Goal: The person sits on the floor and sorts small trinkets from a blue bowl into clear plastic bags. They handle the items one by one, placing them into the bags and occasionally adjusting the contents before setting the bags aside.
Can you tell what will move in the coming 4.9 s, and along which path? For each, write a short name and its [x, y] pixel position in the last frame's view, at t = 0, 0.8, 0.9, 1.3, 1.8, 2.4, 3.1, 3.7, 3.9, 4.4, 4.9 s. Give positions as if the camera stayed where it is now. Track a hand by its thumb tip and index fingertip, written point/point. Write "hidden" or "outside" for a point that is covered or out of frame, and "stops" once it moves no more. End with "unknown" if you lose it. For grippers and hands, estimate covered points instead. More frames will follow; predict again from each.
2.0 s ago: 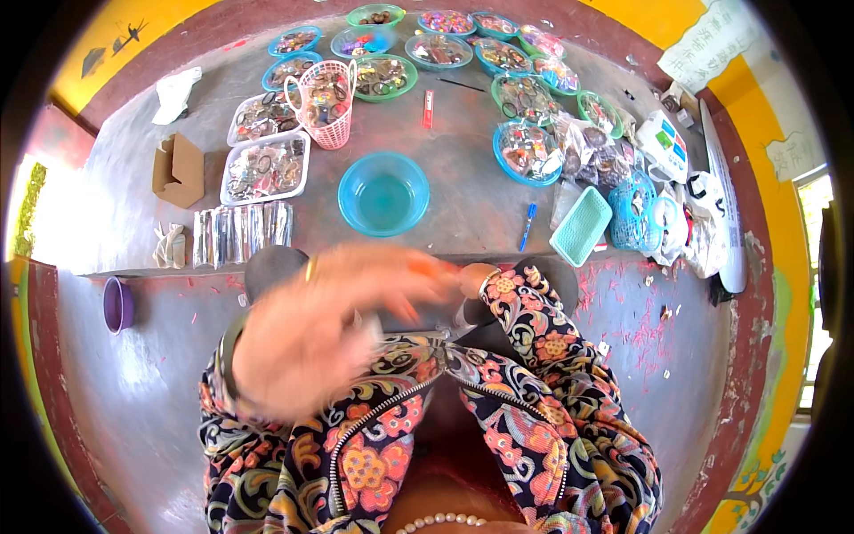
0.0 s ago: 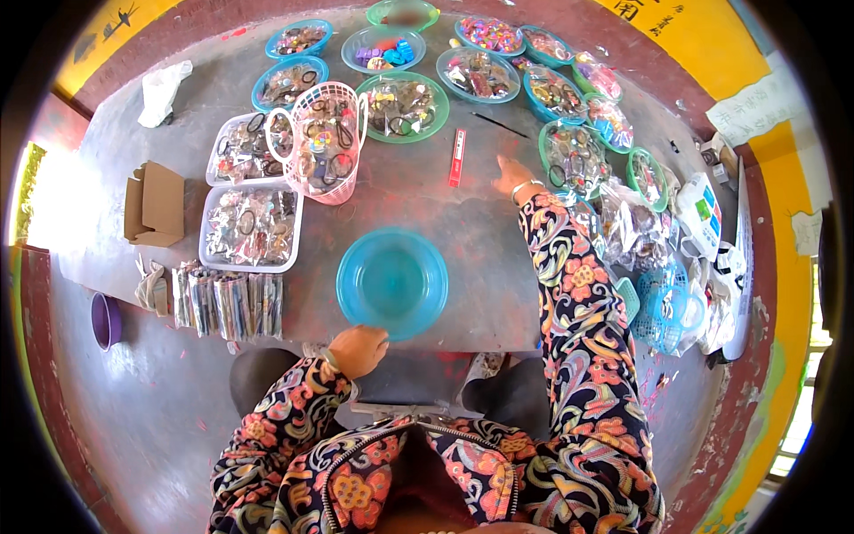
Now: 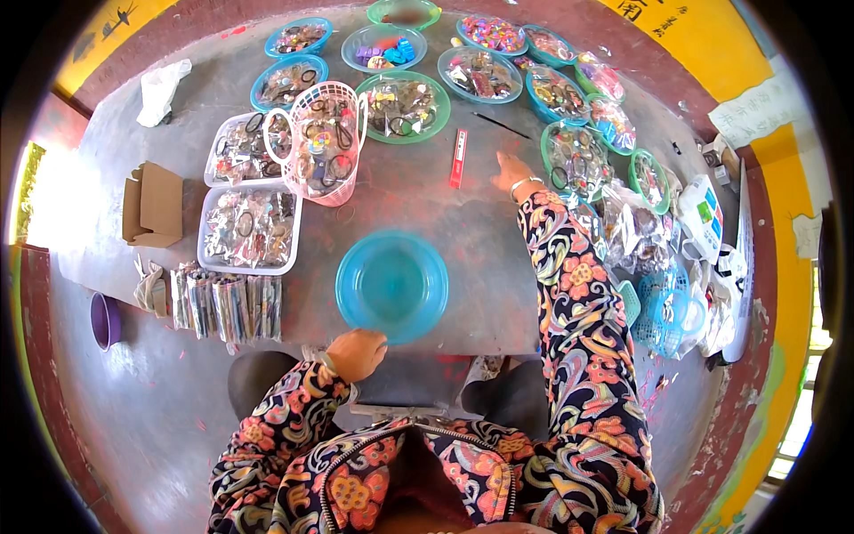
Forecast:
turquoise plastic bowl: [391, 286] [391, 286] [391, 286] [391, 286] [391, 286] [372, 318] [382, 287] [404, 266] [401, 278] stops
translucent pale blue bowl of bagged trinkets: [480, 75] [474, 76] [478, 84] [490, 123] [479, 198] [476, 292] [482, 333] [483, 324] [483, 320] [482, 338] [482, 338]
bagged pink pompom hair tie: hidden hidden hidden hidden [447, 379] [447, 379] [447, 379] [447, 379] [447, 379] [447, 379] [455, 353]
left hand: [383, 352]/[379, 348] [370, 355]/[368, 344] [372, 355]/[369, 346] [386, 366]/[380, 360] [380, 370]/[375, 364] [330, 332]/[318, 325] [336, 309]/[331, 303] [377, 304]/[365, 288] [371, 307]/[366, 294] [347, 379]/[358, 373] [375, 406]/[383, 402]
right hand: [489, 179]/[495, 154] [469, 109]/[471, 99] [476, 108]/[477, 108] [489, 155]/[489, 156] [486, 243]/[486, 242] [487, 336]/[488, 335] [488, 369]/[489, 368] [493, 363]/[494, 361] [492, 354]/[493, 352] [488, 329]/[491, 327] [465, 302]/[474, 301]

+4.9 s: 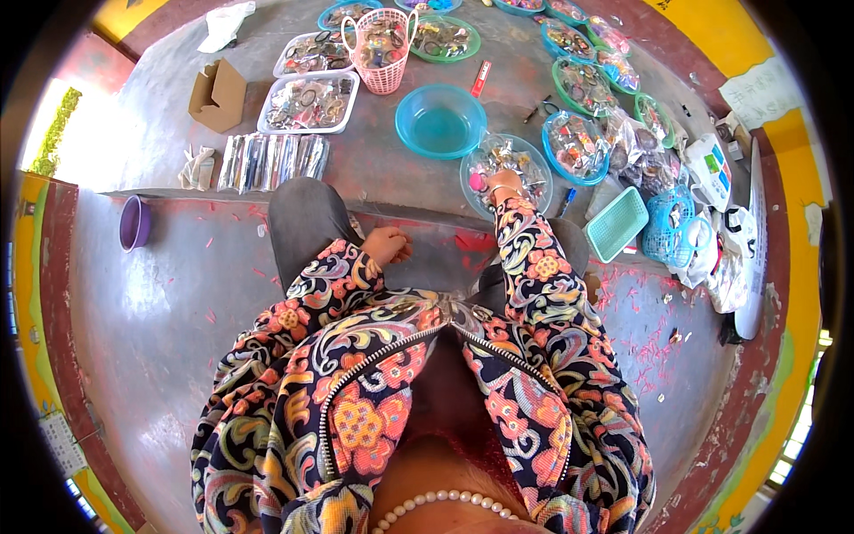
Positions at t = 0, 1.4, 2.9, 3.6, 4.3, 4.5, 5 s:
turquoise plastic bowl: [440, 121] [440, 121] [440, 121] [440, 121] [440, 121] [430, 122] [417, 164]
bagged pink pompom hair tie: [479, 182] [424, 223] [432, 214] [440, 219] [432, 144] [404, 181] [404, 181]
left hand: [401, 239]/[408, 241] [419, 200]/[425, 206] [417, 204]/[427, 200] [434, 219]/[436, 217] [418, 146]/[422, 146] [420, 164]/[423, 152] [400, 214]/[399, 202]
right hand: [489, 177]/[497, 180] [449, 212]/[448, 214] [453, 203]/[450, 198] [459, 201]/[456, 205] [465, 207]/[457, 207] [461, 209]/[452, 212] [464, 217]/[459, 220]

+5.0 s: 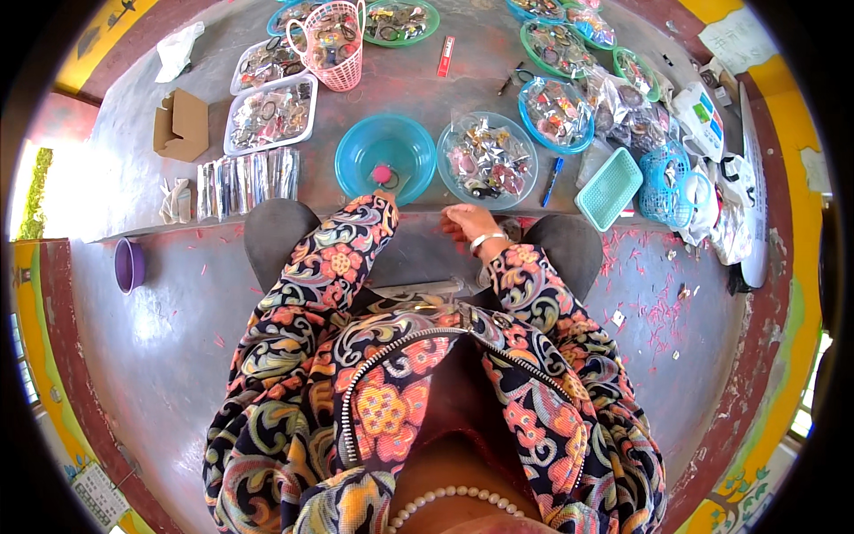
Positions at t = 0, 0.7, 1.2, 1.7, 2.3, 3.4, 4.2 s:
bagged dark red hair accessory: hidden [502, 173] [430, 207] [405, 213] [407, 202] [418, 210] [409, 204]
left hand: [379, 213]/[375, 200] [404, 255]/[405, 247] [395, 199]/[412, 203] [384, 194]/[396, 198] [380, 189]/[395, 193] [395, 199]/[403, 200] [382, 194]/[393, 195]
right hand: [442, 208]/[437, 212] [505, 177]/[509, 177] [444, 214]/[437, 218] [422, 227]/[418, 228] [435, 212]/[431, 203] [442, 196]/[436, 196] [435, 203]/[435, 212]

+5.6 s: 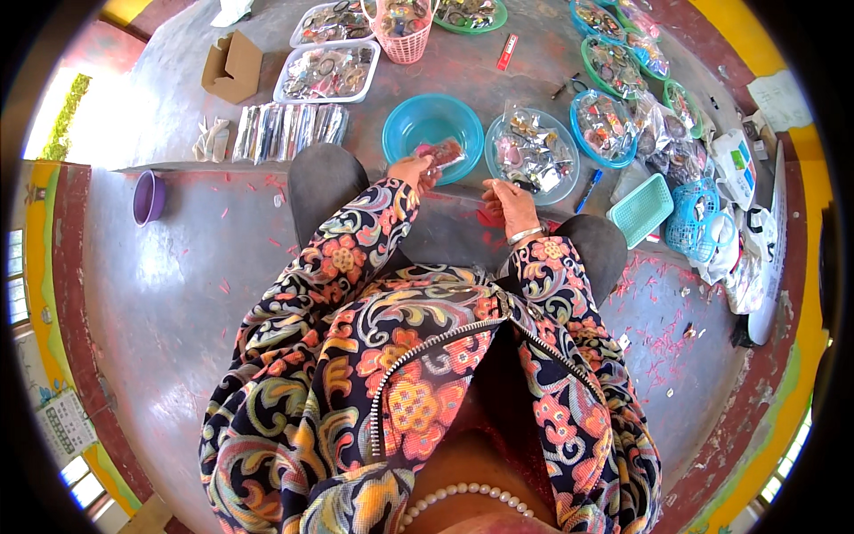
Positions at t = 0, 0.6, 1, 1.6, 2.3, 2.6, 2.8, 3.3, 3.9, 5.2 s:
bagged dark red hair accessory: [442, 155] [420, 134] stops
bagged olive-brown hair tie: hidden hidden [555, 160] [508, 157] [459, 184] [461, 196] [465, 198] [461, 187] [450, 170] [464, 174]
left hand: [427, 156]/[429, 158] [429, 160]/[434, 164] [435, 168]/[439, 171] [440, 147]/[452, 164] [442, 172]/[446, 171] [452, 182]/[457, 182] [454, 183]/[459, 184] [444, 174]/[451, 175] [429, 160]/[437, 161] [444, 175]/[447, 179]
right hand: [497, 182]/[486, 186] [574, 151]/[570, 154] [564, 148]/[557, 152] [530, 155]/[517, 149] [498, 182]/[495, 179] [491, 185]/[484, 183] [493, 183]/[484, 184] [490, 185]/[485, 189] [494, 182]/[489, 187] [499, 182]/[490, 187]

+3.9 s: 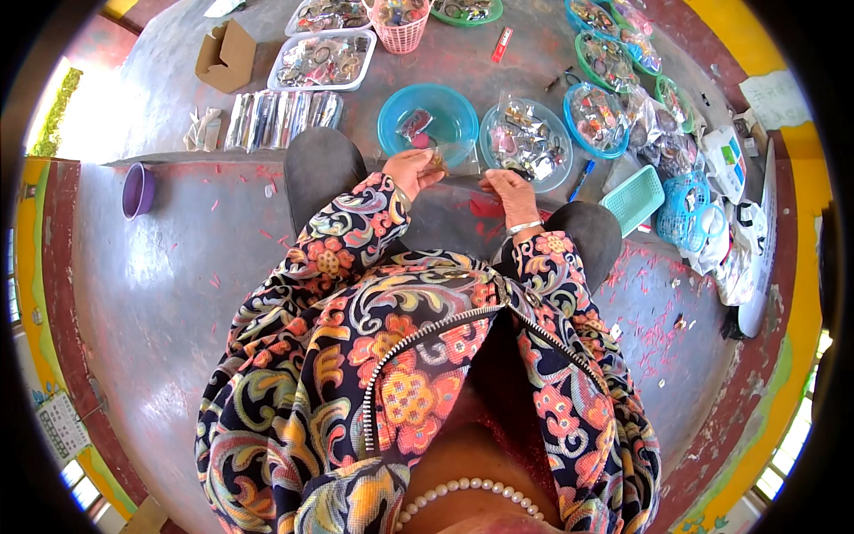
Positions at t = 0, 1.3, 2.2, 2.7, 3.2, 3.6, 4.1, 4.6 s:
bagged olive-brown hair tie: [451, 159] [464, 164] [443, 136] stops
bagged dark hair tie with brown ornament: hidden hidden hidden [518, 161] [510, 150] [453, 160] [466, 181] [463, 184]
left hand: [427, 150]/[435, 152] [442, 165]/[444, 170] [440, 143]/[450, 153] [443, 185]/[448, 192] [439, 175]/[444, 182] [437, 158]/[444, 161] [456, 177]/[460, 177] [451, 176]/[453, 180]
right hand: [493, 173]/[488, 178] [498, 173]/[488, 178] [513, 158]/[511, 156] [512, 167]/[525, 158] [540, 141]/[525, 135] [496, 173]/[479, 170] [482, 178]/[479, 179] [468, 186]/[467, 187]

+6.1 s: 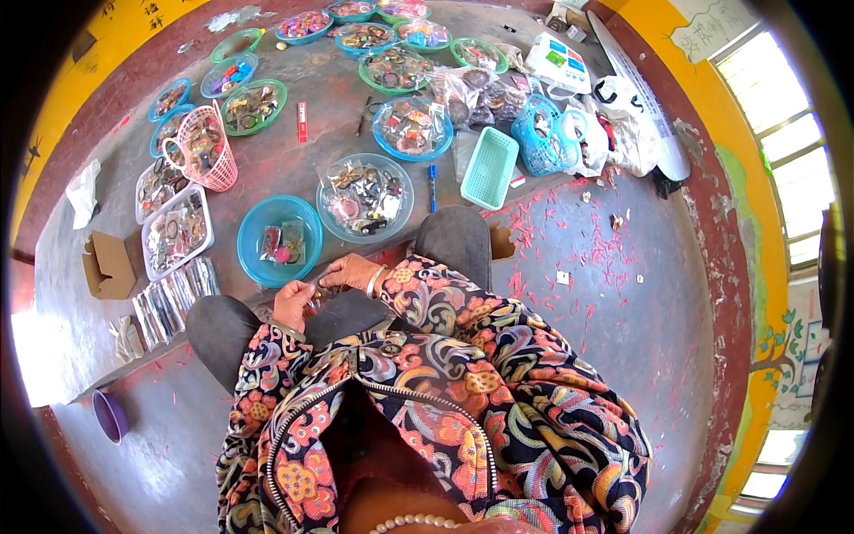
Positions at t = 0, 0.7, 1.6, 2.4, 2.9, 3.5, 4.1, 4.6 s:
right hand: [322, 281]/[325, 283] [325, 272]/[330, 272] [328, 275]/[327, 274] [330, 259]/[329, 261] [332, 262]/[331, 263] [330, 261]/[331, 261] [327, 272]/[326, 271] [324, 278]/[323, 277]

